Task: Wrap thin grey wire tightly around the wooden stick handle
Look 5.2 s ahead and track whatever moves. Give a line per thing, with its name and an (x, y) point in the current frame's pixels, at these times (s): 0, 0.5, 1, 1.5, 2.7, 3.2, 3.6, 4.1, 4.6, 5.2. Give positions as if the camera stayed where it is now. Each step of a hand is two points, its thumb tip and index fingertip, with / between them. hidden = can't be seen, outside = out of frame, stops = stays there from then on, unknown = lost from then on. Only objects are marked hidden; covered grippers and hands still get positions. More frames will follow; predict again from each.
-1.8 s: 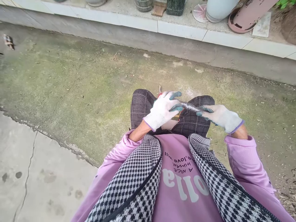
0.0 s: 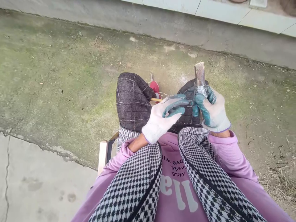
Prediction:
wooden stick wound with wire: (201, 90) (211, 89) (215, 87) (212, 88) (208, 90) (214, 88) (222, 85) (224, 86) (229, 82) (226, 84)
thin grey wire: (191, 102) (196, 89) (200, 94) (201, 97) (189, 92) (190, 96) (196, 99) (196, 99) (199, 100) (194, 95)
left hand: (183, 110)/(185, 103) (182, 104)/(189, 100) (194, 96)/(193, 93) (189, 88)/(188, 100) (173, 81)/(176, 85) (177, 86)/(173, 92) (190, 98)/(180, 99) (189, 98)/(183, 101) (195, 105)/(184, 107) (186, 97)/(183, 94)
right hand: (193, 91)/(196, 97) (209, 82)/(205, 87) (210, 84)/(206, 89) (204, 88)/(204, 94) (199, 91)/(202, 95) (208, 86)/(205, 92) (218, 85)/(211, 89) (220, 83)/(212, 88) (223, 83)/(215, 87) (222, 84)/(212, 88)

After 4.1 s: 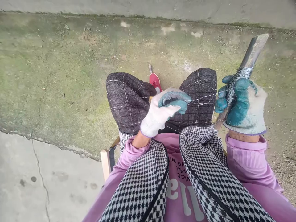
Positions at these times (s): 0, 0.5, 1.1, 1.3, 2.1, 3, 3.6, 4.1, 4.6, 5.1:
wooden stick wound with wire: (242, 79) (250, 74) (245, 78) (235, 81) (237, 80) (238, 95) (226, 100) (231, 97) (226, 96) (224, 96)
thin grey wire: (203, 99) (206, 101) (200, 94) (207, 97) (201, 98) (198, 112) (198, 111) (199, 111) (201, 109) (200, 115)
left hand: (194, 103)/(186, 103) (201, 111)/(188, 111) (189, 99)/(186, 91) (203, 101)/(198, 100) (188, 95)/(183, 103) (193, 101)/(184, 114) (201, 100)/(193, 110) (200, 104)/(189, 109) (195, 114)/(192, 114) (201, 120)/(194, 114)
right hand: (237, 76)/(224, 81) (242, 76)/(229, 80) (240, 78)/(224, 82) (226, 84)/(217, 88) (227, 84)/(219, 85) (203, 105)/(211, 103) (197, 107)/(205, 102) (202, 101)/(211, 101) (205, 101)/(210, 99) (202, 100)/(206, 99)

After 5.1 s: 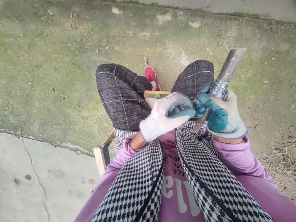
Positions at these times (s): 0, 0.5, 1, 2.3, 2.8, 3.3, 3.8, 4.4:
wooden stick wound with wire: (220, 89) (220, 91) (215, 95) (204, 95) (210, 91) (232, 80) (245, 75) (249, 71)
thin grey wire: (195, 110) (189, 108) (188, 104) (187, 109) (181, 99) (186, 96) stops
left hand: (196, 114)/(189, 109) (184, 88)/(178, 103) (179, 89)/(175, 102) (189, 115)/(182, 111) (166, 85)/(165, 98) (165, 90)/(163, 95) (164, 98)/(164, 107) (160, 109)/(168, 106)
right hand: (197, 93)/(201, 93) (196, 98)/(200, 91) (191, 102)/(195, 96) (187, 99)/(194, 97) (193, 92)/(200, 91) (210, 86)/(216, 84) (222, 85)/(227, 81) (223, 78)/(228, 76)

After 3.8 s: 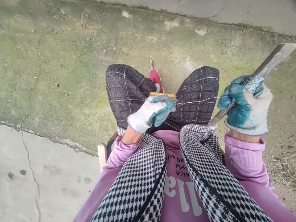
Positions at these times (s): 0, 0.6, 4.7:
left hand: (172, 100)/(170, 109) (169, 110)/(176, 108) unknown
right hand: (229, 91)/(234, 88) (230, 85)/(235, 83) unknown

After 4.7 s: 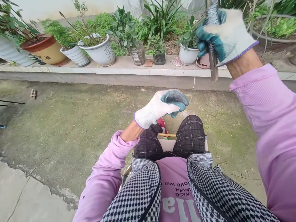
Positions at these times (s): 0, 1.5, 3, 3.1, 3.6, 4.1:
wooden stick wound with wire: (212, 28) (248, 27) (193, 109) (194, 95) (181, 136) (179, 119)
thin grey wire: (193, 85) (180, 81) (182, 112) (188, 111) (179, 125) (173, 123)
left hand: (187, 110)/(183, 105) (166, 93)/(164, 95) (175, 116)/(176, 116) (181, 124)/(181, 124) (174, 118)/(175, 119) (174, 120)/(173, 119)
right hand: (194, 39)/(205, 31) (220, 48)/(232, 41) (186, 112)/(194, 110) (187, 103)/(194, 103) (187, 139)/(190, 135) (179, 129)/(183, 127)

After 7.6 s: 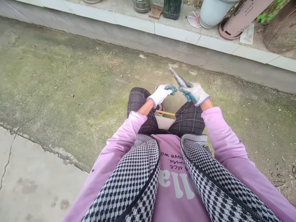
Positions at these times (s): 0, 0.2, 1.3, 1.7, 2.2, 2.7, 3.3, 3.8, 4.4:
wooden stick wound with wire: (181, 82) (181, 90) (172, 78) (180, 68) (172, 78) (179, 61) (177, 77) (174, 69) (178, 75)
thin grey wire: (178, 89) (176, 95) (170, 74) (177, 71) (170, 74) (176, 69) (172, 75) (169, 70) (172, 72)
left hand: (173, 92)/(176, 92) (171, 95)/(173, 96) (169, 74)/(168, 73) (171, 75)/(174, 76) (168, 73)/(169, 73) (172, 73)/(175, 74) (169, 75)/(169, 76) (169, 71)/(169, 71) (171, 69)/(170, 69)
right hand: (176, 91)/(182, 90) (176, 98)/(181, 96) (173, 85)/(177, 85) (179, 75)/(181, 76) (174, 84)/(176, 84) (174, 69)/(179, 69) (178, 83)/(181, 81) (174, 76)/(176, 75) (182, 80)/(184, 82)

